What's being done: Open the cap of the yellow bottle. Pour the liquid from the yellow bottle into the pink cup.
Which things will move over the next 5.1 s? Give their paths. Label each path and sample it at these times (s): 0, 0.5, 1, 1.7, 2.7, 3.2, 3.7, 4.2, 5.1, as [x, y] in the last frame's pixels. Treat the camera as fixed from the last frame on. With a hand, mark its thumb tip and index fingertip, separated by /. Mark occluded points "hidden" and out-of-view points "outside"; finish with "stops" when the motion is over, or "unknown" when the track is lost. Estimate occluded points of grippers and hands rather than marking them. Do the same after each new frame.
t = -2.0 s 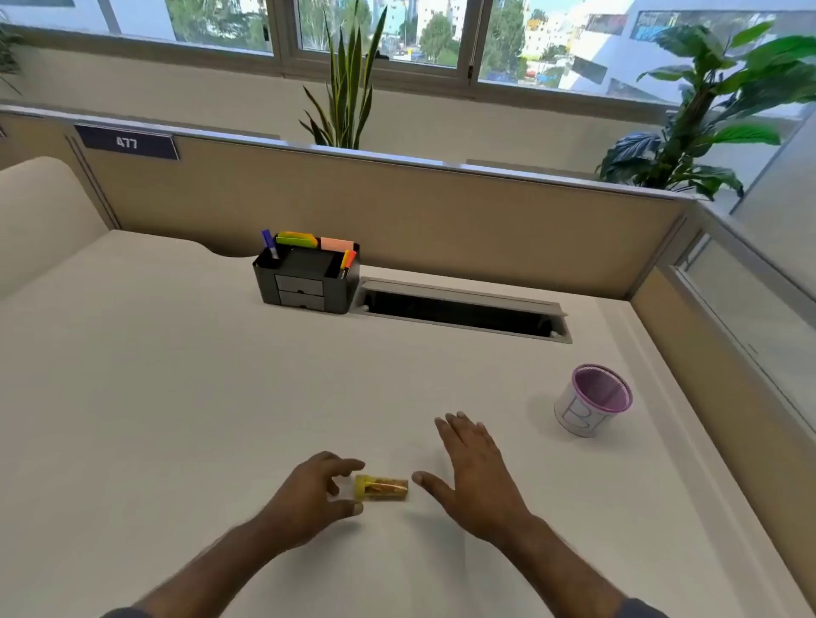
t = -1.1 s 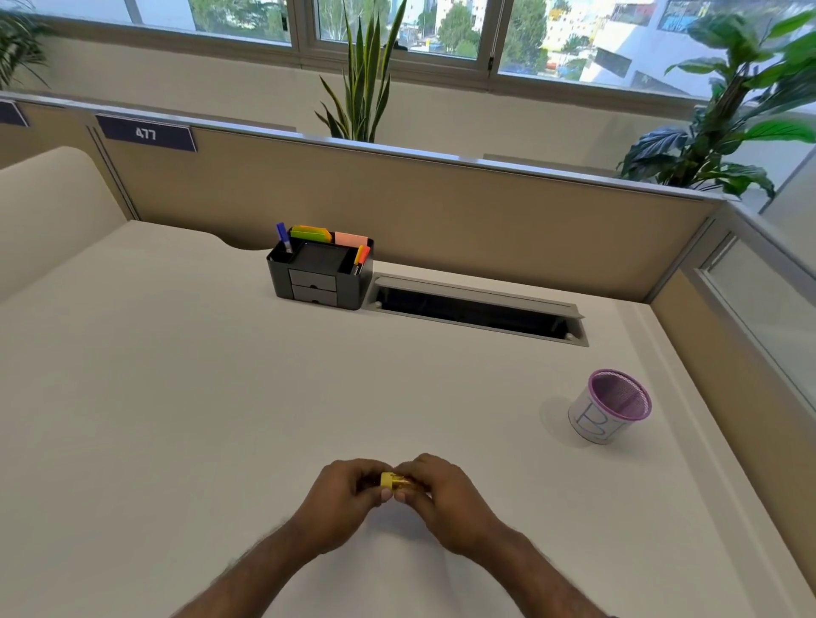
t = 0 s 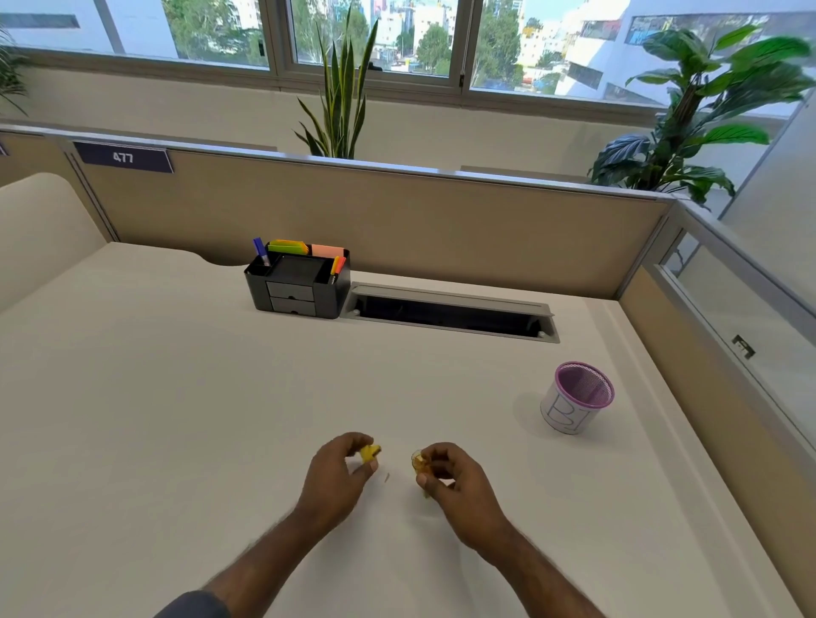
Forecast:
small translucent yellow bottle: [421, 465] [428, 465] [432, 465] [432, 466] [439, 467] [438, 471] [440, 472] [447, 478] [481, 479]
yellow bottle cap: [370, 452] [358, 452] stops
tiny thin pin: [388, 478] [388, 478] [388, 478] [388, 478] [388, 478] [388, 478] [400, 466] [413, 454] hidden
left hand: [374, 458]/[373, 442] [358, 460]/[356, 434] [385, 491]/[389, 476] [371, 482]/[373, 475] [418, 435]/[426, 434] [368, 476]/[364, 485] [365, 479]/[361, 488] [405, 456]/[402, 470] [441, 439]/[434, 414]
right hand: [420, 477]/[420, 461] [429, 476]/[431, 461] [431, 473]/[434, 459] [431, 475]/[434, 459] [437, 475]/[441, 459] [436, 480]/[440, 466] [436, 481]/[442, 466] [444, 485]/[449, 471] [481, 490]/[485, 473]

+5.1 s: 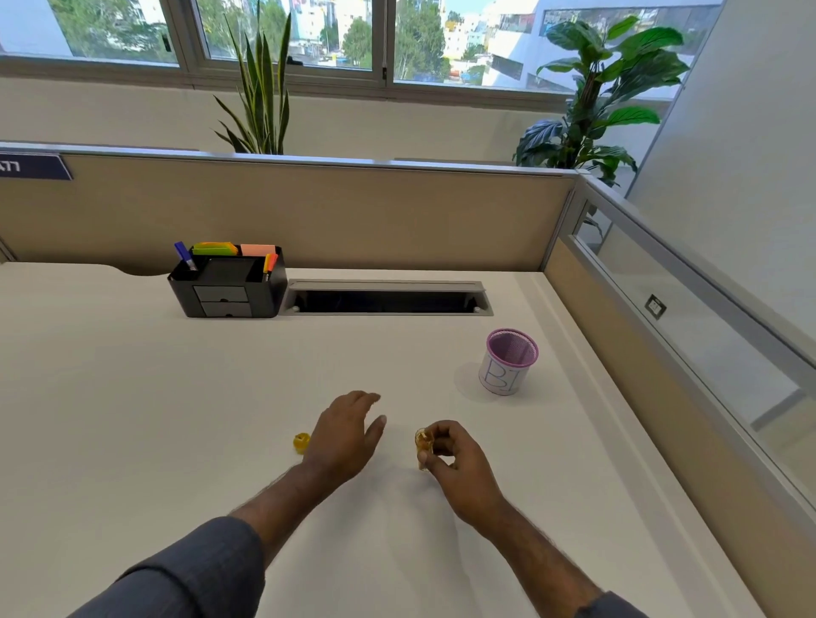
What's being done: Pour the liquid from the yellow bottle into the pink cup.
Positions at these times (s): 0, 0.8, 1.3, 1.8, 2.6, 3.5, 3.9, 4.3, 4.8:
small translucent yellow bottle: [423, 445] [528, 348] [537, 335] [534, 333] stops
right hand: [424, 454]/[427, 438] [526, 351]/[527, 337] [542, 345]/[533, 327] [541, 337]/[533, 323] [543, 337]/[535, 325] [545, 342]/[532, 328] [546, 342]/[529, 329] [545, 346]/[527, 331] [556, 341]/[532, 331]

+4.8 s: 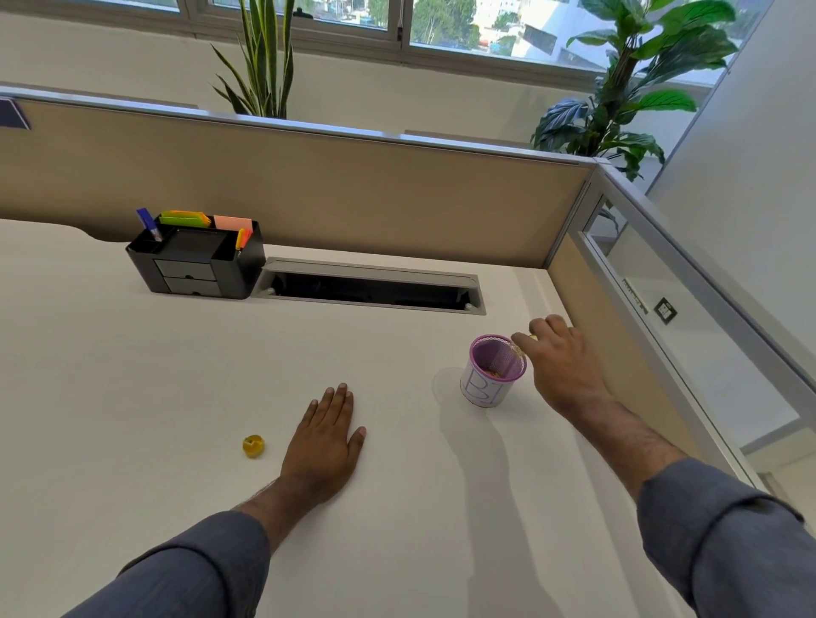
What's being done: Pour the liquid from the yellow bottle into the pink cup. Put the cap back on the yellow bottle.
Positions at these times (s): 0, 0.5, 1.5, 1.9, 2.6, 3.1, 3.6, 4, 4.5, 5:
small translucent yellow bottle: [519, 347] [533, 357] [389, 348] [351, 326] [335, 323] [372, 321] [412, 328] [387, 347] [363, 341] [355, 332]
yellow bottle cap: [254, 446] [254, 446] [254, 381] [303, 304] [299, 300] [302, 302] [286, 381] [317, 341] [336, 322] [324, 322]
left hand: [359, 428]/[347, 388] [347, 417]/[335, 380] [270, 382]/[267, 368] [298, 296]/[297, 298] [297, 299]/[306, 287] [300, 298]/[305, 294] [305, 381]/[297, 374] [317, 341]/[319, 330] [331, 320]/[341, 314] [314, 314]/[325, 313]
right hand: [546, 356]/[521, 342] [534, 353]/[531, 334] [384, 363]/[388, 334] [355, 352]/[359, 322] [352, 343]/[341, 322] [380, 331]/[362, 312] [413, 340]/[398, 322] [395, 357]/[382, 335] [379, 356]/[368, 335] [369, 346]/[361, 318]

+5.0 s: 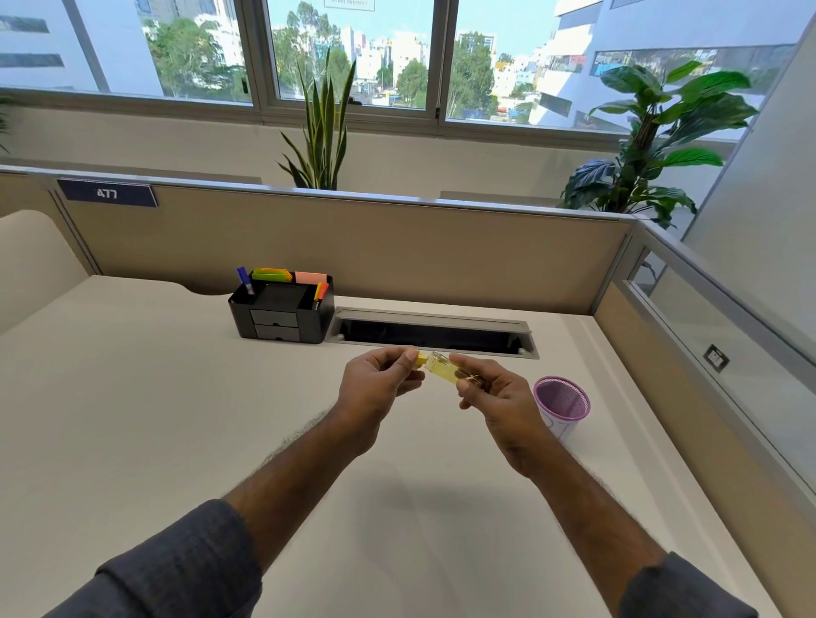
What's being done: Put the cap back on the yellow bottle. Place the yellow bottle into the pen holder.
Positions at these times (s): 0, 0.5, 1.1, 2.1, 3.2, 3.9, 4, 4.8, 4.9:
small translucent yellow bottle: [445, 370] [452, 375] [441, 386] [480, 407] [577, 388] [564, 371] [563, 367] [482, 387] [472, 390]
yellow bottle cap: [420, 361] [422, 370] [416, 375] [342, 461] [342, 460] [342, 460] [341, 460] [339, 459] [338, 454]
left hand: [412, 353]/[418, 353] [422, 372]/[424, 357] [418, 379]/[417, 367] [354, 475]/[346, 469] [443, 466]/[420, 425] [420, 446]/[396, 409] [402, 445]/[377, 407] [344, 464]/[337, 453] [344, 458]/[334, 454]
right hand: [458, 381]/[450, 357] [458, 388]/[458, 360] [452, 400]/[447, 376] [476, 423]/[479, 394] [583, 389]/[581, 375] [571, 375]/[565, 379] [564, 373]/[553, 375] [482, 399]/[478, 380] [474, 403]/[471, 387]

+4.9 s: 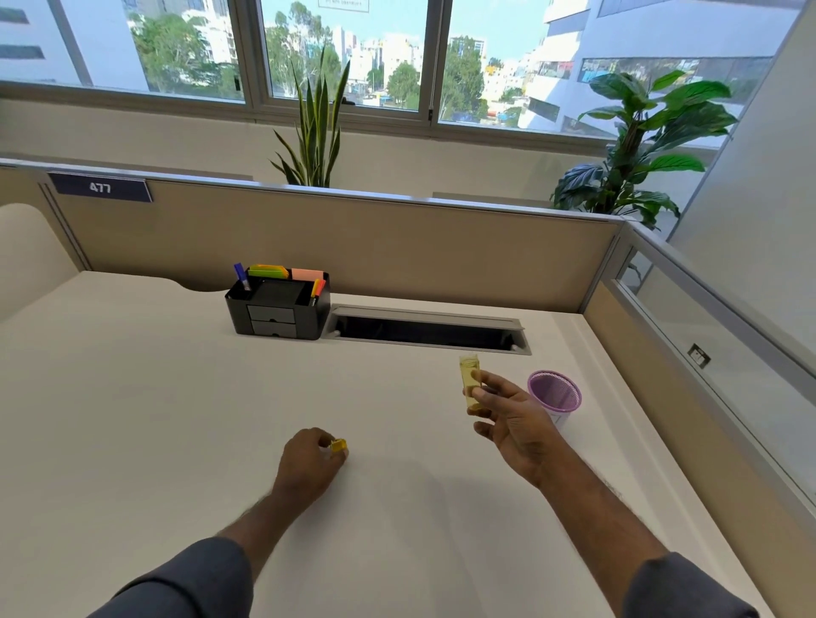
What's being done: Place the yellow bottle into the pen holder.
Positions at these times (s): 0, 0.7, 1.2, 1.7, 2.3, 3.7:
small translucent yellow bottle: [471, 381] [417, 391] [402, 384] [383, 369] [346, 353] [276, 294]
yellow bottle cap: [338, 446] [375, 387] [375, 385] [358, 367] [323, 349] [260, 292]
left hand: [344, 450]/[334, 446] [377, 400]/[378, 366] [368, 383]/[383, 373] [353, 372]/[365, 350] [319, 358]/[328, 336] [257, 290]/[261, 281]
right hand: [473, 394]/[470, 378] [433, 396]/[424, 378] [416, 392]/[407, 369] [399, 371]/[391, 356] [354, 352]/[349, 341] [281, 293]/[285, 284]

